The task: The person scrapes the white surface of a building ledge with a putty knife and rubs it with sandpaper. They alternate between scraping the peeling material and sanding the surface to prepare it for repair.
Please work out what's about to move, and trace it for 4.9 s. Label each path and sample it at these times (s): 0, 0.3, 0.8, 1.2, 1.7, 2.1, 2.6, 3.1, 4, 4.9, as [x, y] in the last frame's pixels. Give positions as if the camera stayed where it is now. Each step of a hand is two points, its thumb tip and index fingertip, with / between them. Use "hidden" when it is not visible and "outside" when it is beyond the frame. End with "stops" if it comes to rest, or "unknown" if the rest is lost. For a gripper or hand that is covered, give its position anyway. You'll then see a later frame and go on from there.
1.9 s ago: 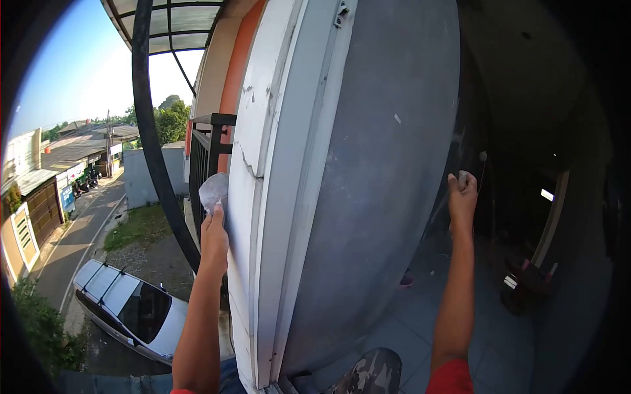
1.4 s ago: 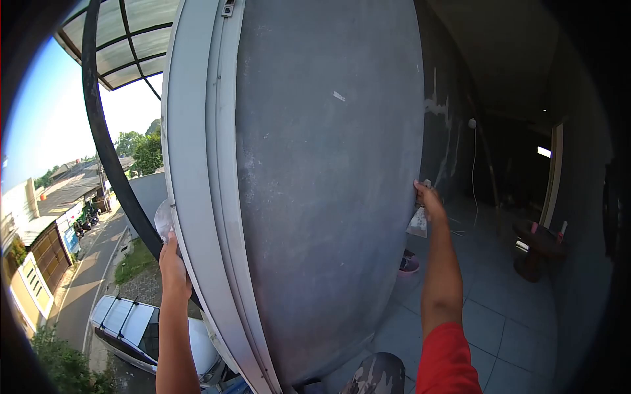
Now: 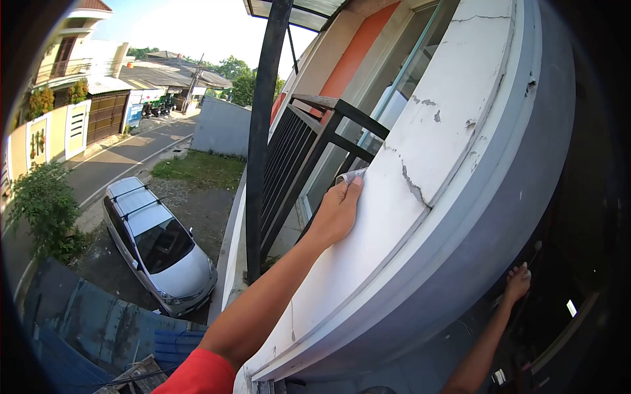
metal putty knife with wooden handle: hidden [534, 230] [471, 97] [439, 131] [422, 148] [445, 135] [527, 237] [510, 177] [543, 129] [472, 150]
folded gray sandpaper sheet: [352, 176] [348, 176] [347, 178] [344, 180] [344, 180] [344, 180] [356, 168] [408, 156] [409, 140] [389, 175]
left hand: [358, 177]/[364, 193] [355, 178]/[360, 198] [355, 178]/[356, 200] [351, 179]/[353, 201] [349, 179]/[350, 202] [348, 180]/[351, 202] [363, 195]/[360, 207] [406, 196]/[407, 185] [407, 176]/[402, 170] [381, 213]/[384, 185]
right hand: [525, 262]/[518, 266] [589, 180]/[575, 198] outside/[481, 0] [403, 31]/[427, 72] [394, 40]/[418, 94] [423, 33]/[442, 75] [531, 155]/[524, 175] [501, 146]/[505, 155] unknown

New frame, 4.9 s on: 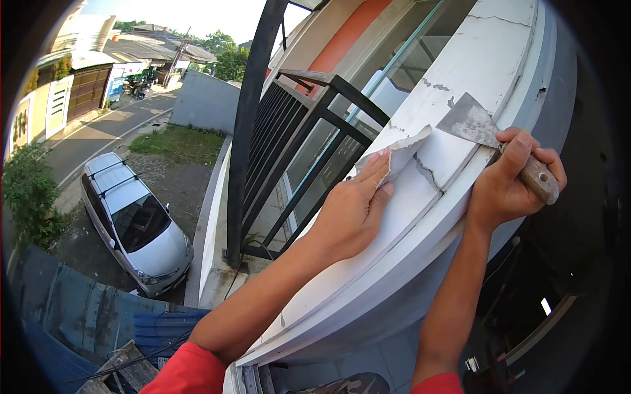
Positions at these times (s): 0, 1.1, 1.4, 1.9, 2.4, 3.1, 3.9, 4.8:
metal putty knife with wooden handle: [493, 141] [509, 139] [508, 138] [506, 137] [501, 134] [498, 135] [499, 132] [499, 130]
folded gray sandpaper sheet: [399, 155] [429, 208] [428, 201] [413, 221] [460, 159] [388, 175] [412, 165] [392, 179]
left hand: [389, 194]/[392, 164] [414, 241]/[433, 200] [416, 230]/[419, 213] [388, 249]/[411, 210] [434, 205]/[460, 160] [374, 211]/[377, 177] [402, 203]/[401, 168] [380, 206]/[382, 172]
right hand: [521, 134]/[537, 148] [529, 130]/[538, 140] [532, 132]/[537, 141] [535, 130]/[537, 140] [535, 128]/[535, 139] [533, 127]/[534, 138] stops

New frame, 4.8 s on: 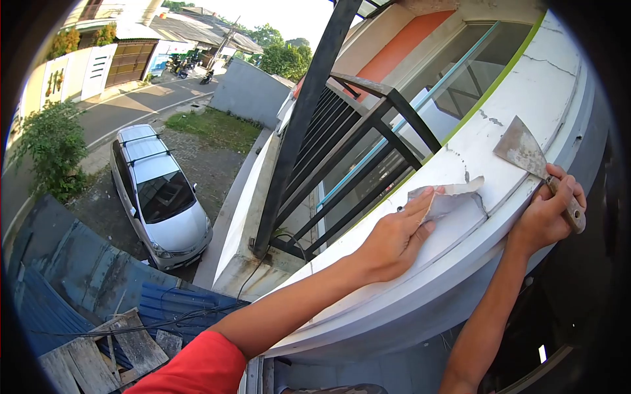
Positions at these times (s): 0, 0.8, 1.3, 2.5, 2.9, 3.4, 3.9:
folded gray sandpaper sheet: [447, 198] [421, 196] [417, 152] [306, 249] [273, 279] [261, 287] [283, 270]
left hand: [434, 220]/[438, 190] [408, 215]/[412, 208] [417, 168]/[404, 187] [310, 251]/[310, 267] [278, 279]/[275, 294] [268, 289]/[269, 299] [296, 277]/[296, 281]

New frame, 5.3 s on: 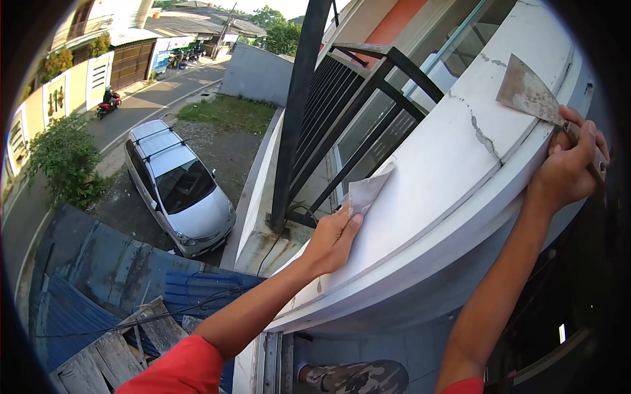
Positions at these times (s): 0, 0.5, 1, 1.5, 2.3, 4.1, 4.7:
metal putty knife with wooden handle: [552, 113] [557, 117] [561, 118] [570, 125] [533, 110] hidden [341, 194]
folded gray sandpaper sheet: [368, 190] [383, 183] [435, 186] [459, 218] [279, 309] [305, 228] [300, 232]
left hand: [364, 211]/[367, 211] [377, 201]/[379, 207] [429, 211]/[430, 206] [423, 250]/[462, 211] [284, 325]/[286, 317] [302, 246]/[302, 257] [297, 236]/[303, 246]
right hand: [586, 123]/[578, 122] [587, 122]/[584, 126] [590, 121]/[592, 131] [592, 124]/[591, 131] unknown

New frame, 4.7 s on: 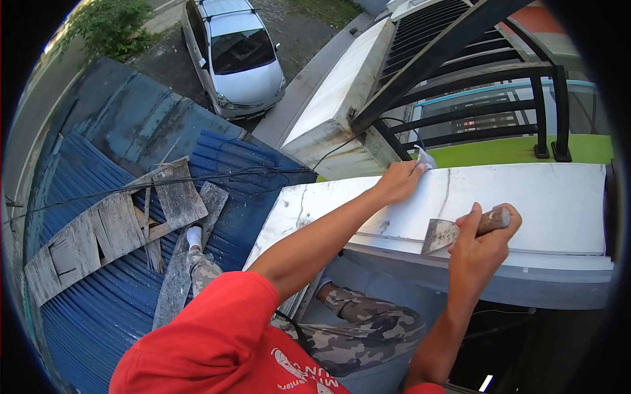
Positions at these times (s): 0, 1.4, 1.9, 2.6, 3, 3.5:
metal putty knife with wooden handle: [540, 185] [414, 218] [417, 214] [389, 200] [507, 220] hidden
right hand: [478, 207]/[495, 206] [421, 195]/[438, 191] [424, 194]/[441, 192] [395, 178]/[407, 172] [479, 230]/[496, 232] unknown

